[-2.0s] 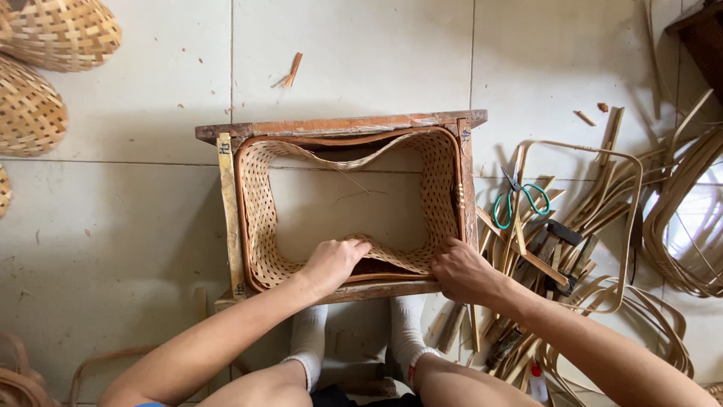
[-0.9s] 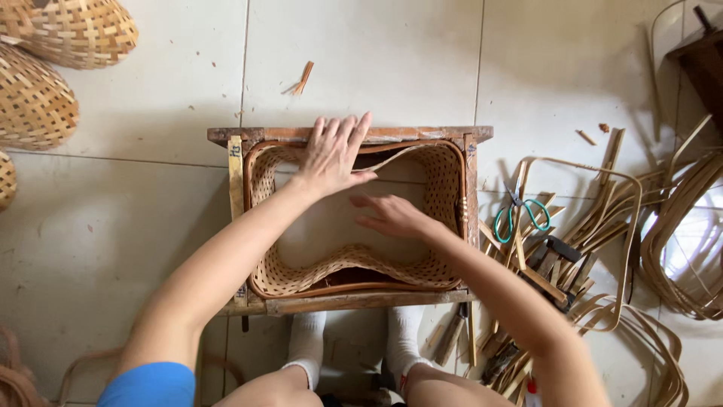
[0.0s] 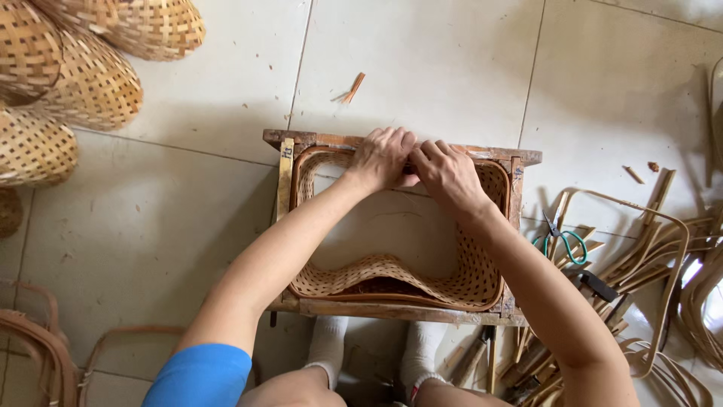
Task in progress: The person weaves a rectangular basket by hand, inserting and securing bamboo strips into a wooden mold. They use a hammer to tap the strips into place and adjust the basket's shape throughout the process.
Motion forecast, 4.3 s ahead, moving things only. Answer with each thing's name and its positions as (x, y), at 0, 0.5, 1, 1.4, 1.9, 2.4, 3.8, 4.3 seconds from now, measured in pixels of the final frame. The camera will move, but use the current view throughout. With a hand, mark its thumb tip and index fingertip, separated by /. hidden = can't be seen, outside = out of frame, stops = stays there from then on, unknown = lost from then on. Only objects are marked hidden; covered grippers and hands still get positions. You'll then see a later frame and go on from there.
left hand: (418, 168)/(407, 142) (411, 157)/(413, 131) (424, 172)/(409, 136) (421, 167)/(408, 139) (423, 172)/(409, 139) (421, 173)/(408, 144) (388, 319)/(401, 287) (388, 325)/(404, 296)
right hand: (427, 162)/(421, 147) (426, 166)/(421, 152) (415, 154)/(423, 152) (426, 151)/(429, 156) (381, 179)/(380, 172) (386, 185)/(375, 182) (377, 259)/(368, 245) (376, 288)/(366, 280)

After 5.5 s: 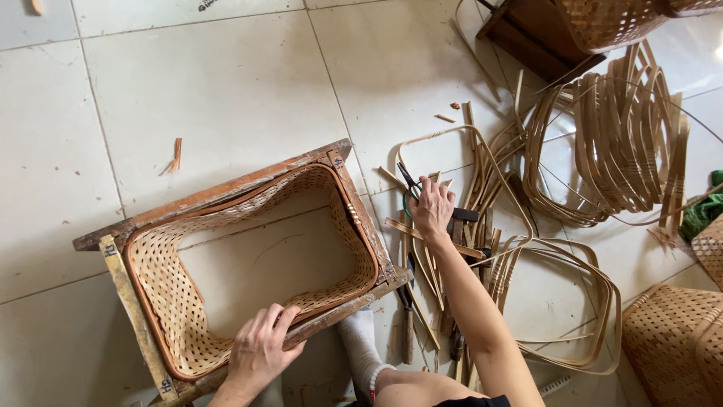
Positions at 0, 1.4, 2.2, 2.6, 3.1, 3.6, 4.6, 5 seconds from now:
woven bamboo basket body: (254, 269) (262, 264) (262, 264) (262, 264) (262, 264) (253, 265) (268, 254) (269, 262)
rectangular bent bamboo strip: (463, 192) (262, 246) (265, 262) (271, 257) (269, 258) (252, 259) (265, 252) (266, 259)
left hand: (301, 345)/(295, 306) (295, 307)/(309, 295) (308, 314)/(313, 304) (302, 305)/(309, 294) (295, 270)/(298, 276) (224, 230)/(225, 217) (239, 204)/(238, 212) (238, 317)/(232, 324)
right hand: (413, 200)/(423, 180) (287, 167)/(277, 164) (257, 187)/(257, 182) (302, 163)/(304, 160) (336, 179)/(315, 174) (343, 226)/(328, 207) (312, 273)/(306, 270) (290, 304)/(279, 301)

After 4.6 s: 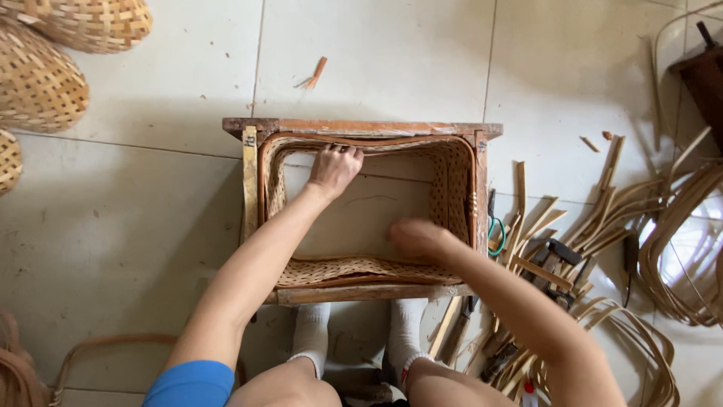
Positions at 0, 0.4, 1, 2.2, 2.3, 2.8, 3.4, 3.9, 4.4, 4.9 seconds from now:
knife with wooden handle: (462, 322) (462, 322) (462, 322) (462, 322) (462, 322) (462, 322) (529, 281) (507, 128) (507, 110) (504, 120)
left hand: (357, 153)/(350, 159) (309, 253)/(302, 256) (290, 272)/(294, 249) (367, 154)/(367, 136) (364, 151)/(368, 143) (369, 157)/(373, 150) (366, 153)/(368, 147) (363, 155)/(365, 149) stops
right hand: (396, 245)/(388, 239) (367, 264)/(356, 257) (363, 252)/(357, 245) (402, 172)/(389, 160) (411, 157)/(403, 142) (496, 250)/(494, 253) (524, 260)/(527, 253) (463, 134)/(453, 130) (444, 133)/(460, 131) (442, 133)/(456, 128)

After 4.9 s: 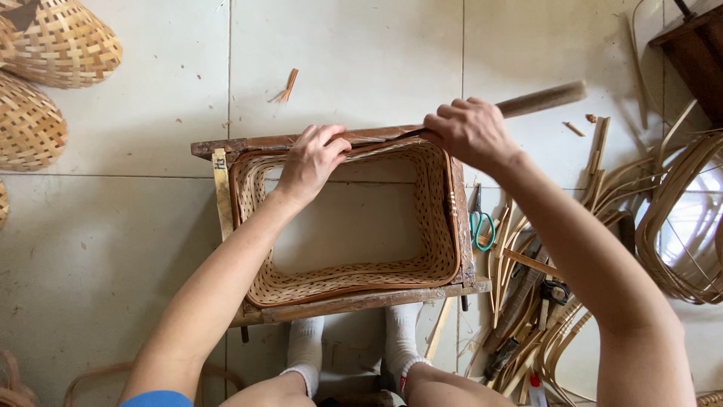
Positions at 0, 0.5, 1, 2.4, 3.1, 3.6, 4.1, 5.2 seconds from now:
woven bamboo basket body: (345, 223) (346, 224) (347, 225) (349, 228) (324, 230) (328, 224) (340, 232) (340, 232)
knife with wooden handle: (483, 115) (476, 106) (472, 100) (474, 338) (515, 359) (468, 344) stops
thin bamboo rim strip: hidden hidden hidden hidden (636, 375) (636, 375) outside (359, 239)
left hand: (342, 157)/(344, 148) (342, 158)/(343, 150) (341, 153)/(346, 140) (354, 312)/(358, 298) (358, 311)/(362, 295) (360, 317)/(361, 294) (380, 306)/(386, 294) (269, 334)/(268, 324)
right hand: (424, 131)/(438, 125) (418, 134)/(440, 130) (419, 136)/(434, 127) (404, 327)/(398, 291) (477, 327)/(487, 302) (554, 362)/(585, 363) (605, 376)/(610, 380) (329, 328)/(304, 318)

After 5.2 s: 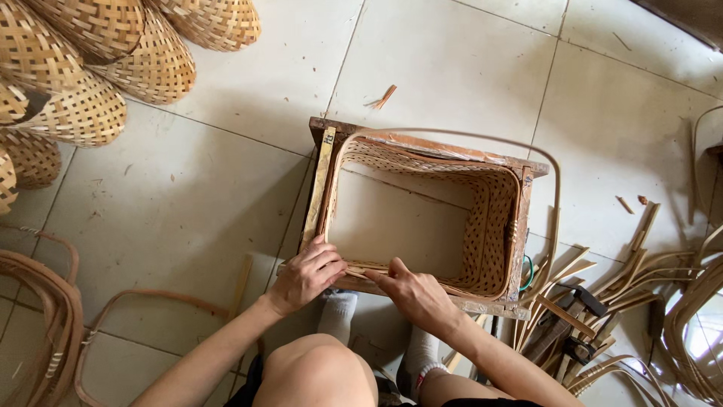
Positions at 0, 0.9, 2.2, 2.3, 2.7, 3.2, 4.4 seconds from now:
thin bamboo rim strip: (443, 215) (428, 194) (418, 191) (418, 191) (419, 194) (418, 197) (427, 206)
left hand: (341, 273)/(343, 264) (351, 286)/(333, 261) stops
right hand: (392, 285)/(371, 270) (378, 273)/(362, 264) (519, 194)/(516, 194) (514, 192)/(515, 198) (486, 311)/(481, 261) (490, 299)/(479, 273) (428, 141)/(430, 138)

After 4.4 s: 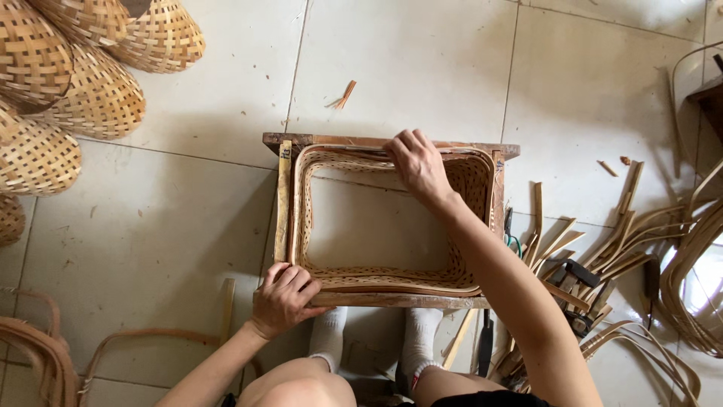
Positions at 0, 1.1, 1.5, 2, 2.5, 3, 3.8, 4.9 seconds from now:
thin bamboo rim strip: (394, 218) (393, 214) (386, 209) (387, 211) (387, 209) (387, 208) (382, 207) (384, 213)
left hand: (330, 308)/(315, 283) (302, 195)/(278, 179) (378, 168)/(404, 141) (393, 166)/(399, 161) (394, 168)/(399, 161) (394, 169)/(398, 164) (398, 173)/(394, 173) (394, 182)/(392, 178)
right hand: (387, 148)/(389, 144) (383, 173)/(388, 170) (396, 176)/(392, 161) (494, 179)/(499, 166) (535, 177)/(535, 178) (478, 217)/(497, 202) (493, 203)/(492, 198) (475, 193)/(484, 162)

